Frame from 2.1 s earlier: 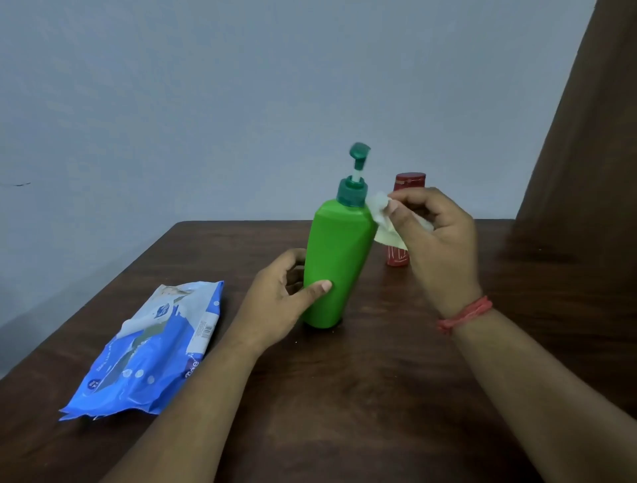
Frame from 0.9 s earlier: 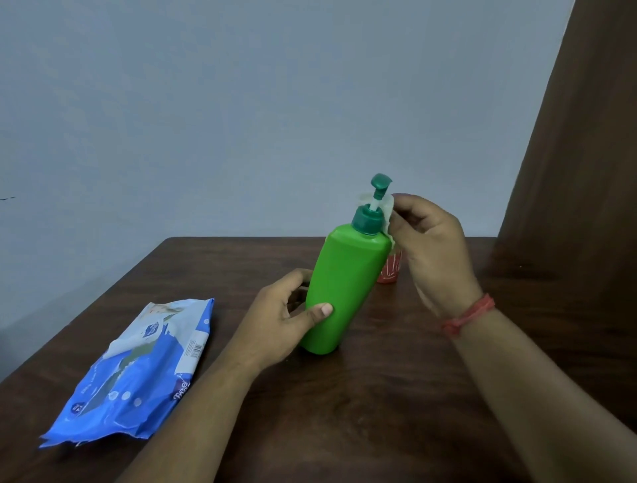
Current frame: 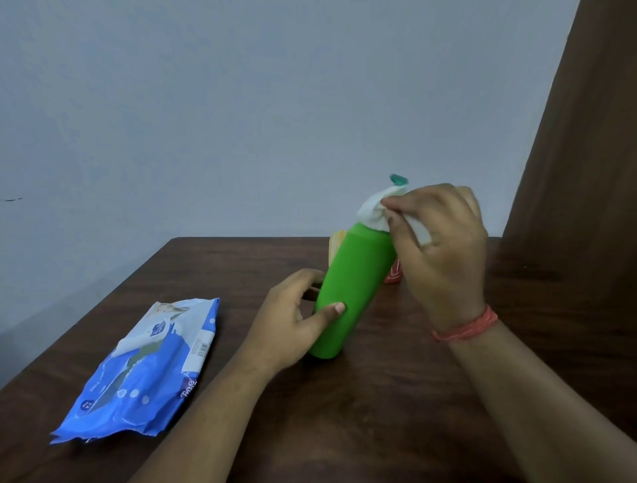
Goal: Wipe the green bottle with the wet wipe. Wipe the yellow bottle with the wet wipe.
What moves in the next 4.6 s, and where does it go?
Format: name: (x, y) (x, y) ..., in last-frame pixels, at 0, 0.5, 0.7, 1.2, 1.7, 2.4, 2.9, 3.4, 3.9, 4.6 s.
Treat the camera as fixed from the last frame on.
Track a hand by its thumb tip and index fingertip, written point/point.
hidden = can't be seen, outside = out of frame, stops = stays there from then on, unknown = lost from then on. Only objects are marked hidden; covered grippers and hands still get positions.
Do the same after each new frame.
green pump bottle: (354, 279) (348, 271) (338, 270) (337, 272) (349, 280) (335, 275) (307, 264) (286, 246) (286, 226) (287, 226)
white wet wipe: (378, 209) (377, 222) (377, 216) (385, 219) (426, 217) (378, 215) (332, 327) (366, 282) (369, 278) (392, 265)
left hand: (343, 302)/(336, 283) (324, 293)/(322, 279) (321, 291)/(318, 278) (321, 291)/(317, 276) (317, 298)/(322, 274) (311, 295)/(316, 279) (297, 292)/(293, 275) (282, 273)/(281, 252) (283, 249)/(279, 232) (324, 293)/(311, 287)
right hand: (396, 207)/(389, 203) (400, 233)/(386, 222) (400, 227)/(389, 217) (411, 224)/(396, 214) (429, 206)/(417, 198) (371, 224)/(373, 214) (328, 326)/(331, 323) (359, 278)/(366, 280) (364, 277)/(368, 277) (390, 261)/(393, 260)

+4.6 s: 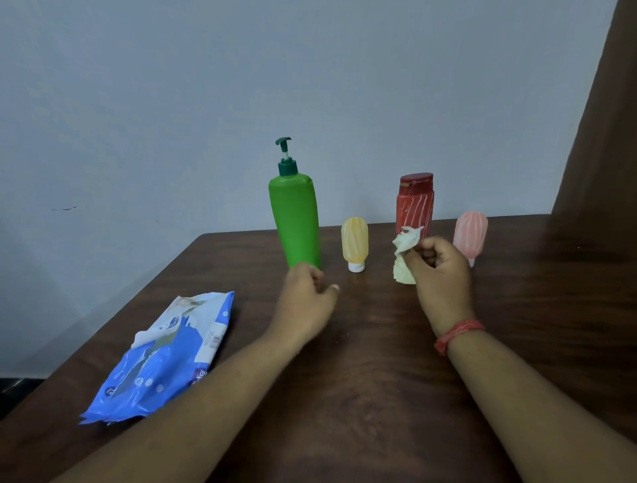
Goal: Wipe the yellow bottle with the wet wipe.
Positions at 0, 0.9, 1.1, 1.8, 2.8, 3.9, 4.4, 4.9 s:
white wet wipe: (405, 252) (412, 250) (410, 252) (356, 267) (347, 288) (356, 294) (363, 278) (383, 265)
small yellow bottle with white cap: (355, 243) (356, 241) (358, 249) (337, 285) (353, 287) (351, 282) (359, 290) (367, 299)
left hand: (334, 284)/(321, 277) (361, 259)/(347, 254) (366, 270)/(352, 263) (343, 315)/(340, 292) (357, 321)/(353, 296) (356, 320)/(349, 293) (359, 328)/(339, 310) (362, 338)/(344, 315)
right hand: (402, 247)/(405, 246) (409, 245)/(413, 246) (407, 246)/(412, 247) (363, 273)/(360, 269) (368, 296)/(360, 287) (378, 295)/(368, 287) (384, 289)/(374, 281) (403, 268)/(390, 256)

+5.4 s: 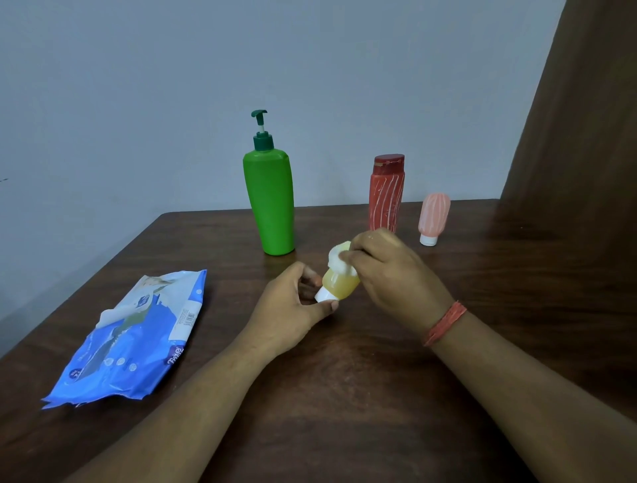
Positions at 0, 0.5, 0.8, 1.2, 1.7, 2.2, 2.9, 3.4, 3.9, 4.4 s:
white wet wipe: (340, 261) (329, 270) (331, 271) (341, 257) (341, 259) (344, 256) (364, 255) (346, 250) (331, 264) (359, 236)
small yellow bottle with white cap: (342, 274) (339, 274) (338, 274) (343, 272) (342, 271) (343, 271) (344, 269) (342, 264) (343, 247) (347, 259)
left hand: (336, 305)/(321, 288) (334, 292)/(323, 280) (335, 290)/(324, 276) (336, 289)/(327, 276) (336, 291)/(327, 274) (335, 288)/(326, 273) (327, 285)/(323, 267) (330, 278)/(323, 266) (327, 274)/(318, 264) (333, 289)/(323, 276)
right hand: (364, 270)/(349, 254) (352, 281)/(339, 263) (352, 279)/(341, 266) (355, 264)/(351, 257) (353, 264)/(350, 260) (357, 263)/(353, 254) (378, 257)/(367, 245) (360, 256)/(356, 248) (342, 274)/(337, 267) (374, 240)/(371, 235)

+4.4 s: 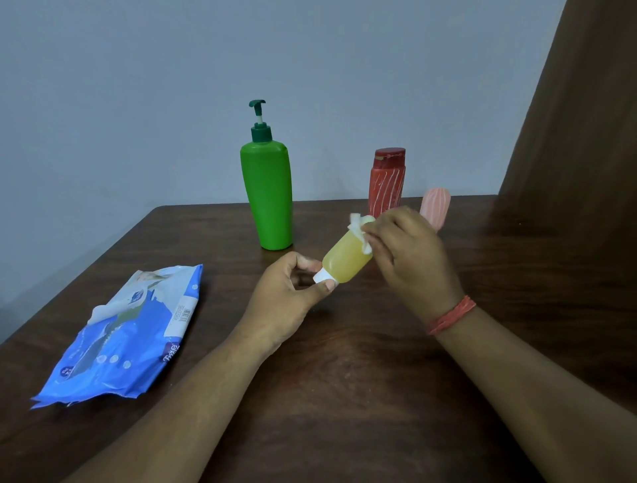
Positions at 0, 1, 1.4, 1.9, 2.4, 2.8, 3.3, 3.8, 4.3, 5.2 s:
white wet wipe: (359, 231) (344, 255) (344, 255) (336, 268) (337, 265) (354, 240) (336, 247) (337, 253) (372, 223) (338, 247)
small yellow bottle with white cap: (347, 254) (332, 236) (331, 235) (327, 238) (327, 235) (347, 252) (346, 252) (348, 249) (356, 254) (345, 250)
left hand: (333, 284)/(323, 271) (320, 270)/(311, 264) (322, 268)/(314, 263) (318, 269)/(317, 267) (320, 265)/(336, 268) (327, 271)/(344, 278) (328, 270)/(344, 283) (328, 269)/(346, 282) (331, 273)/(349, 283) (327, 269)/(345, 284)
right hand: (375, 236)/(372, 230) (352, 254)/(350, 248) (352, 251)/(350, 249) (340, 268)/(341, 267) (343, 261)/(340, 260) (366, 237)/(363, 235) (353, 253)/(349, 251) (350, 256)/(348, 256) (384, 221)/(381, 217) (351, 251)/(347, 245)

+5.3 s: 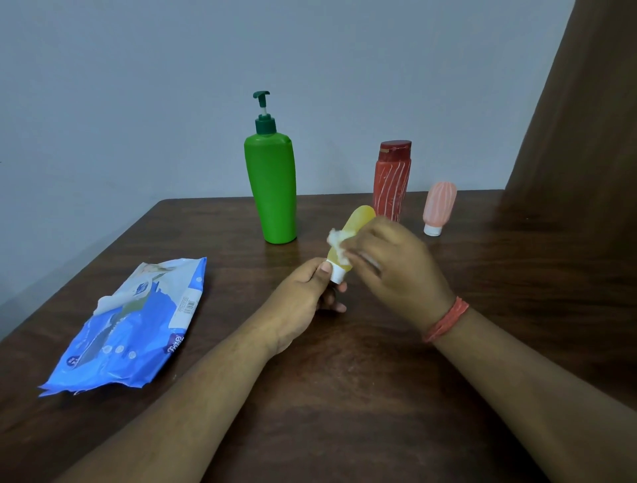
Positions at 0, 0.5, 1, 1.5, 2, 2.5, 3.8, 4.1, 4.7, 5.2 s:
white wet wipe: (339, 243) (342, 245) (341, 244) (337, 249) (344, 248) (367, 222) (381, 235) (361, 252) (365, 232) (338, 257)
small yellow bottle with white cap: (349, 243) (347, 238) (331, 226) (326, 229) (341, 235) (353, 245) (351, 242) (341, 237) (347, 236) (347, 238)
left hand: (329, 262)/(348, 278) (324, 258)/(346, 270) (323, 257)/(348, 257) (331, 265)/(326, 264) (332, 268)/(335, 267) (341, 277)/(336, 275) (340, 277)/(334, 273) (333, 273)/(323, 269) (338, 272)/(328, 271) (338, 268)/(325, 271)
right hand: (350, 251)/(345, 246) (352, 249)/(348, 247) (352, 248)/(348, 246) (346, 254)/(343, 249) (356, 247)/(354, 244) (377, 226)/(376, 224) (382, 219)/(381, 213) (358, 243)/(364, 239) (370, 227)/(370, 228) (349, 259)/(347, 256)

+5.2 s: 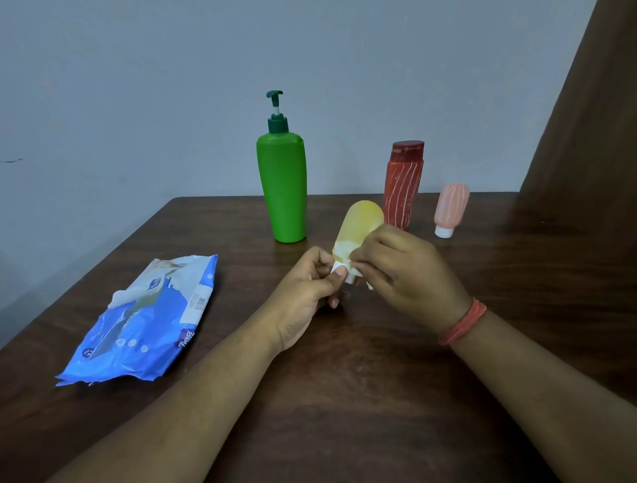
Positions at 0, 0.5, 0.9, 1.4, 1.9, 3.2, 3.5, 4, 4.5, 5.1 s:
white wet wipe: (348, 257) (370, 247) (355, 260) (393, 228) (387, 235) (368, 250) (372, 249) (374, 249) (362, 252) (338, 252)
small yellow bottle with white cap: (357, 238) (357, 241) (353, 234) (367, 245) (359, 240) (358, 263) (358, 253) (358, 252) (357, 251) (349, 247)
left hand: (347, 268)/(334, 271) (349, 270)/(337, 274) (341, 266)/(334, 267) (355, 277)/(346, 278) (349, 272)/(344, 274) (341, 275)/(335, 269) (337, 267)/(336, 251) (336, 268)/(334, 252) (344, 270)/(338, 251) (340, 259)/(334, 254)
right hand: (359, 260)/(357, 256) (373, 243)/(371, 237) (362, 259)/(359, 255) (398, 221)/(396, 219) (382, 227)/(391, 221) (380, 251)/(370, 245) (380, 251)/(375, 244) (382, 248)/(377, 242) (369, 252)/(366, 250) (354, 260)/(349, 257)

